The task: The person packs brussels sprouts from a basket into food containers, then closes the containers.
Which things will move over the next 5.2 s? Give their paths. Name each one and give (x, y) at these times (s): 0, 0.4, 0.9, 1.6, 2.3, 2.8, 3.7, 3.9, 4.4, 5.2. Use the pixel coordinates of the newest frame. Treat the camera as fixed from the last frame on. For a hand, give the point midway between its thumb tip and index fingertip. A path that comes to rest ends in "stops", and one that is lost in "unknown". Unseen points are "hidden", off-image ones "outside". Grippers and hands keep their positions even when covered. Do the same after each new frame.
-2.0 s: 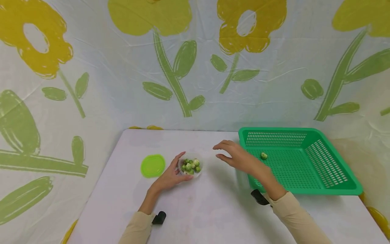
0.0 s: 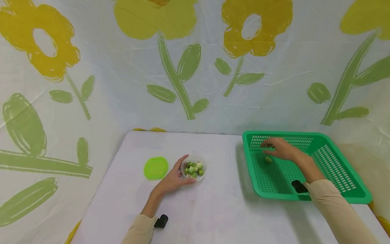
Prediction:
brussels sprout: (268, 160) (268, 160) (268, 159) (270, 164) (271, 170) (267, 176) (262, 169) (262, 166) (255, 162) (233, 163)
right hand: (264, 151) (266, 157) (268, 161) (270, 167) (269, 175) (265, 181) (261, 172) (261, 169) (256, 165) (232, 166)

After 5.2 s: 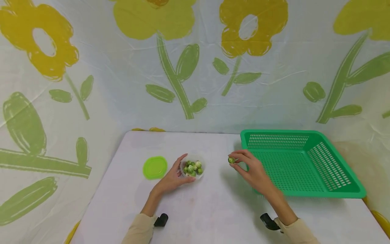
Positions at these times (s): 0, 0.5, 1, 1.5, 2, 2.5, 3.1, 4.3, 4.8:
brussels sprout: (232, 160) (216, 161) (206, 164) (200, 167) (199, 169) hidden hidden hidden hidden
right hand: (231, 164) (216, 164) (205, 166) (199, 169) (197, 172) (196, 173) (198, 169) stops

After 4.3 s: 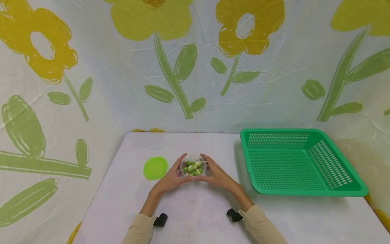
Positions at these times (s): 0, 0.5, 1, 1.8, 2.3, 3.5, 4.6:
lime green plastic lid: (155, 168) (155, 168) (155, 168) (155, 168) (155, 168) (155, 170) (163, 165)
left hand: (190, 166) (181, 160) (169, 162) (149, 165) (144, 168) (143, 172) (152, 165)

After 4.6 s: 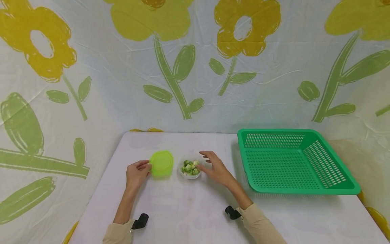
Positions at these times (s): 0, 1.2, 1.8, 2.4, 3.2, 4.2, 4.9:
lime green plastic lid: (161, 164) (183, 157) (189, 161) (190, 164) stops
left hand: (150, 164) (172, 157) (178, 160) (180, 163) (180, 164) (181, 164) (184, 157)

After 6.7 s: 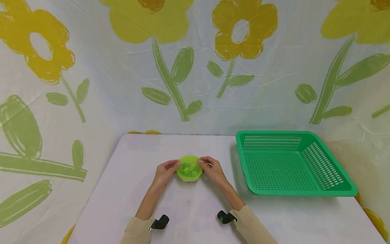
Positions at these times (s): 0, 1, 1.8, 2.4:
left hand: (180, 164) (181, 168) (177, 165) (171, 160)
right hand: (199, 162) (199, 167) (207, 161) (218, 157)

